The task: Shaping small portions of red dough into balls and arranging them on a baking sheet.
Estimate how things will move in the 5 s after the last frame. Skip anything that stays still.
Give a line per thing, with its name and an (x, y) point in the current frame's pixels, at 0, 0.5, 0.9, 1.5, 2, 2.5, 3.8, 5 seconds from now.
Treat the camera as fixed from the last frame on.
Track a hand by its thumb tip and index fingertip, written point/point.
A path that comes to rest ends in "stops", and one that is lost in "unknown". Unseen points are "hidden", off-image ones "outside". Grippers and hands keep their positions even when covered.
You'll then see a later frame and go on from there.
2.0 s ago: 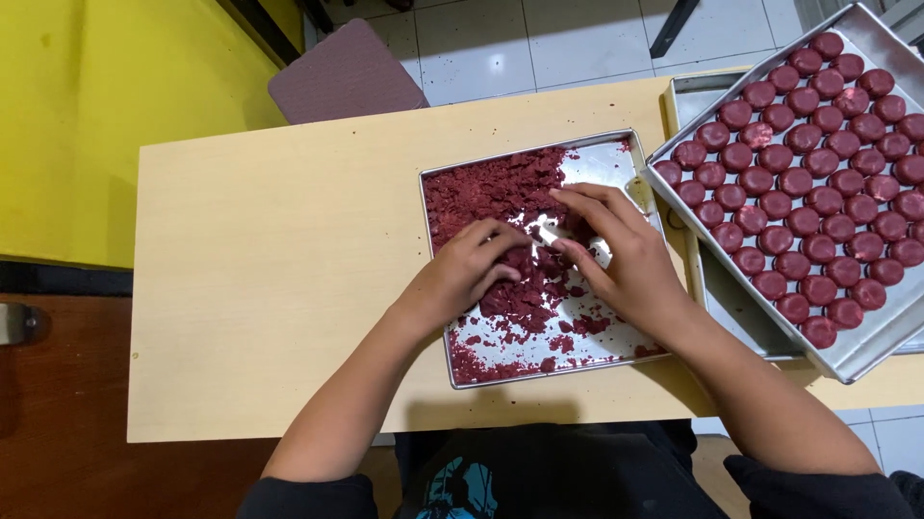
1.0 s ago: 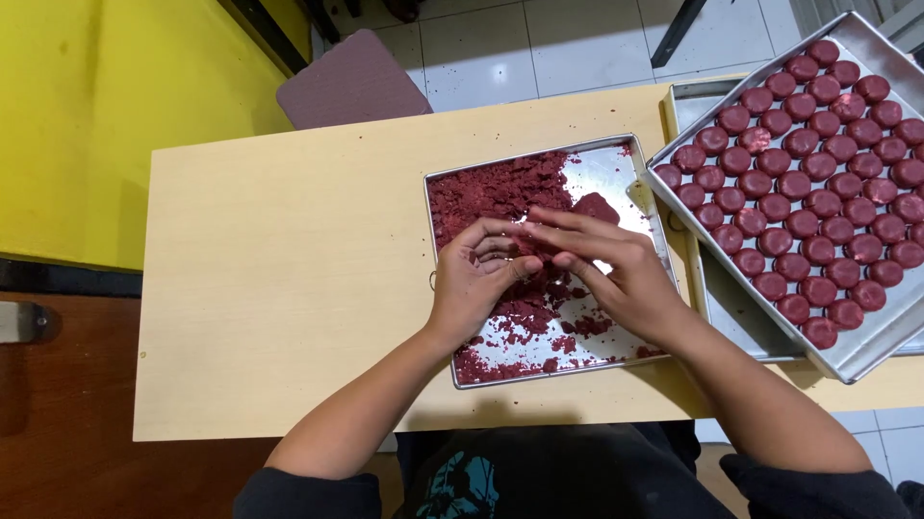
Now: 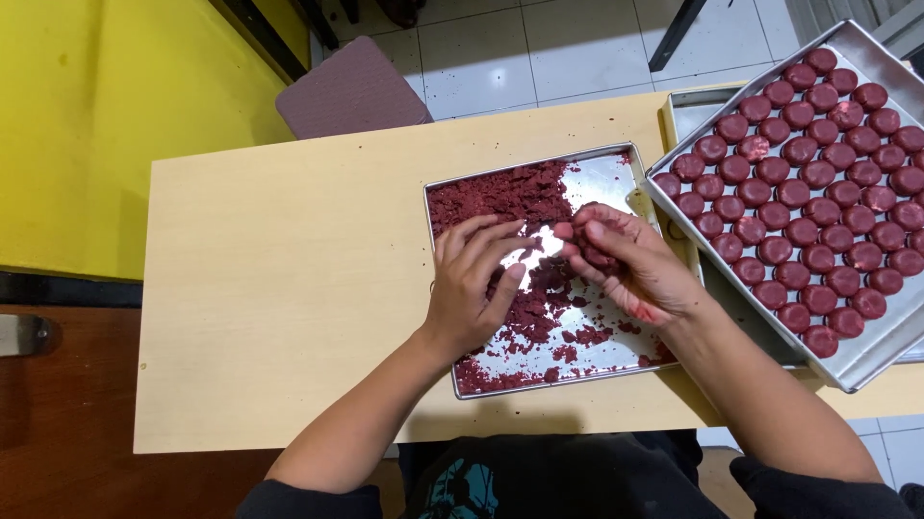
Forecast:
small red dough portion: (595, 242) (624, 268) (615, 243) (628, 228) (626, 226) (645, 230) (639, 221) (632, 237)
left hand: (520, 266)/(529, 244) (523, 269)/(534, 251) (522, 268)/(535, 254) (523, 270)/(541, 260) (528, 273)/(544, 263) (530, 274)/(545, 265) stops
right hand: (596, 230)/(581, 218) (639, 187)/(637, 271) (626, 198)/(588, 209) (647, 189)/(600, 196) (660, 189)/(604, 189) (674, 185)/(636, 214) (666, 186)/(623, 182) (651, 196)/(627, 208)

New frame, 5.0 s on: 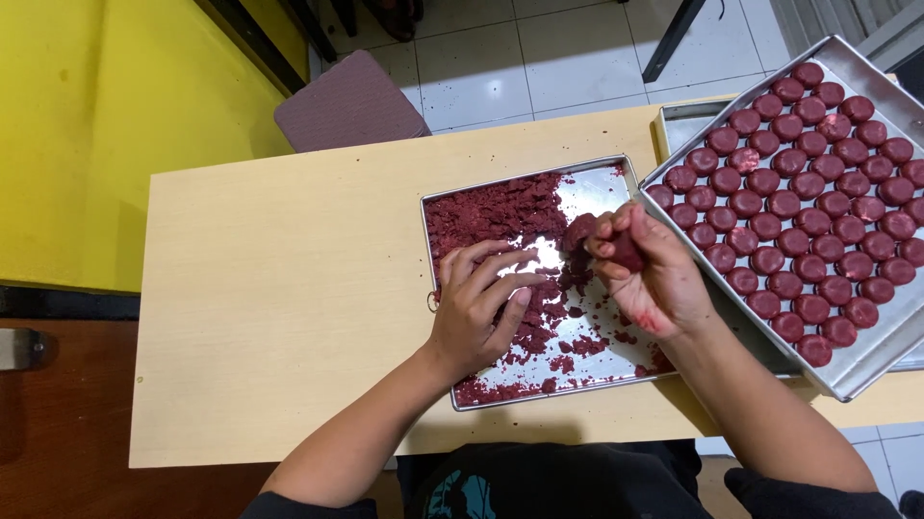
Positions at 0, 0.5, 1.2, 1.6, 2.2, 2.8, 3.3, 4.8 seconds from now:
small red dough portion: (624, 249) (601, 249) (529, 272) (523, 271) (545, 286) (573, 268) (535, 276) (538, 277)
left hand: (526, 290)/(542, 282) (524, 291)/(543, 278) (523, 285)/(532, 251) (500, 269)/(526, 250) (535, 298)/(535, 272) (528, 282)/(524, 251) (532, 292)/(525, 251) (535, 296)/(521, 258)
right hand: (642, 209)/(618, 221) (626, 222)/(597, 205) (590, 255)/(587, 222) (577, 259)/(572, 232) (548, 292)/(537, 278) (576, 267)/(570, 245) (542, 287)/(532, 254) (553, 283)/(545, 256)

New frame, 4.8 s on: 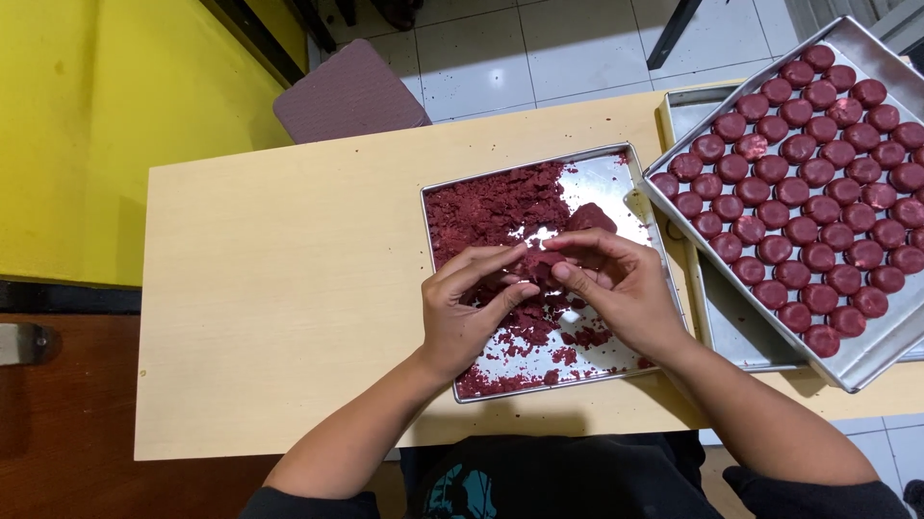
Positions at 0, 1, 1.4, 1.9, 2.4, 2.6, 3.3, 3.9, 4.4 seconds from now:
small red dough portion: (540, 267) (577, 236) (575, 237) (530, 277) (510, 267) (523, 251) (570, 247) (524, 270) (591, 203)
left hand: (536, 285)/(522, 247) (519, 265)/(519, 252) (524, 265)/(527, 256) (514, 184)/(583, 124) (478, 143)/(577, 86) (499, 131)/(598, 95) (487, 164)/(522, 95) (547, 176)/(527, 89) (607, 220)/(513, 76)
right hand: (555, 272)/(547, 245) (589, 240)/(582, 210) (581, 245)/(577, 221) (536, 297)/(529, 277) (518, 276)/(514, 275) (546, 252)/(536, 232) (560, 269)/(565, 208) (546, 288)/(533, 259) (577, 222)/(601, 198)

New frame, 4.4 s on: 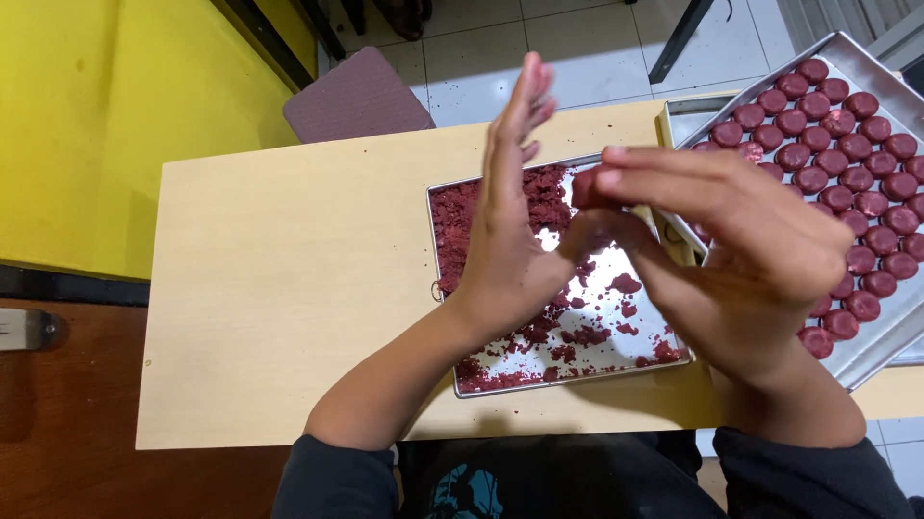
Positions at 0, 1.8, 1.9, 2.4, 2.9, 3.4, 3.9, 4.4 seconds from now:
small red dough portion: (593, 189) hidden hidden hidden (527, 236) (597, 162) (596, 177) (595, 180)
left hand: (608, 209)/(523, 72) (523, 175)/(589, 147) (557, 204)/(596, 185) (481, 156)/(608, 138) (498, 148)/(600, 119) (583, 195)/(575, 138) (573, 183)/(585, 149) (590, 205)/(583, 157)
right hand: (580, 208)/(604, 183) (523, 394)/(457, 228) (539, 405)/(468, 204) (511, 377)/(445, 223) (552, 255)/(519, 241) (600, 193)/(608, 128) (620, 178)/(618, 125) (583, 196)/(607, 158)

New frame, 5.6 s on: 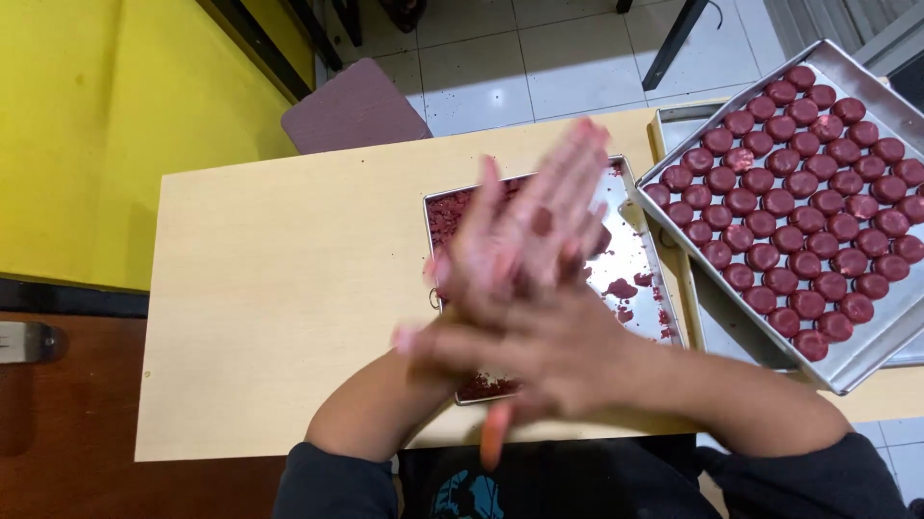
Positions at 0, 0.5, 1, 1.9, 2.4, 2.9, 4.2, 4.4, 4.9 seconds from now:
small red dough portion: hidden hidden hidden hidden hidden (531, 240) (526, 232) (510, 245) (508, 255)
left hand: (491, 165)/(589, 132) (528, 265)/(584, 196) (509, 171)/(609, 166) (502, 335)/(507, 232) (490, 376)/(498, 197) (491, 144)/(606, 125) (476, 152)/(565, 107) (465, 147)/(569, 91) (473, 141)/(567, 84)
right hand: (477, 421)/(419, 310) (542, 408)/(481, 215) (502, 448)/(438, 317) (514, 444)/(436, 276) (527, 497)/(423, 348) (593, 328)/(543, 238) (528, 261)/(523, 246) (578, 358)/(523, 249) (587, 353)/(516, 241)

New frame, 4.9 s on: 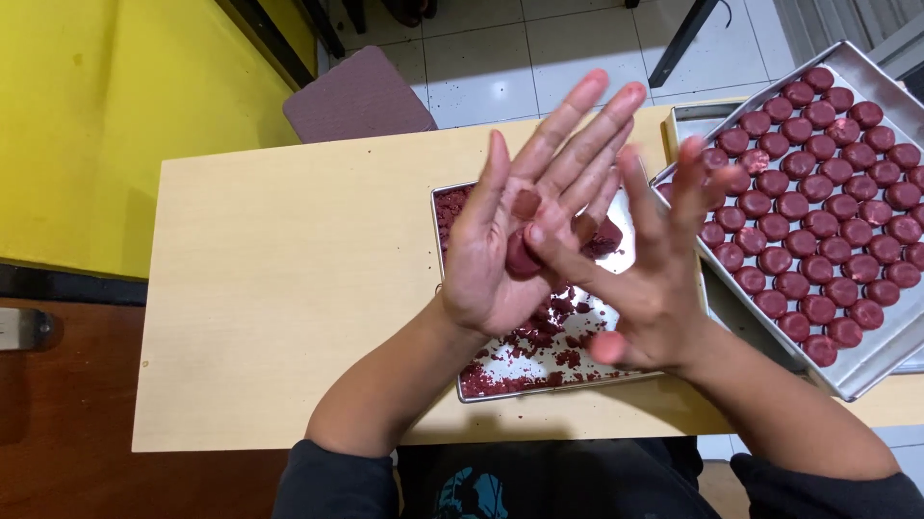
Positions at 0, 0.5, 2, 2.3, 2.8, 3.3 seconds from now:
small red dough portion: (524, 252) (528, 251) (523, 260) (530, 266) (538, 278) (530, 264)
left hand: (494, 133)/(591, 76) (475, 145)/(563, 77) (490, 144)/(586, 86) (500, 147)/(600, 80) (461, 177)/(547, 76) (467, 158)/(549, 76)
right hand: (604, 355)/(530, 238) (575, 343)/(515, 252) (552, 316)/(532, 255) (572, 372)/(514, 270) (522, 300)/(531, 263) (554, 269)/(530, 239)

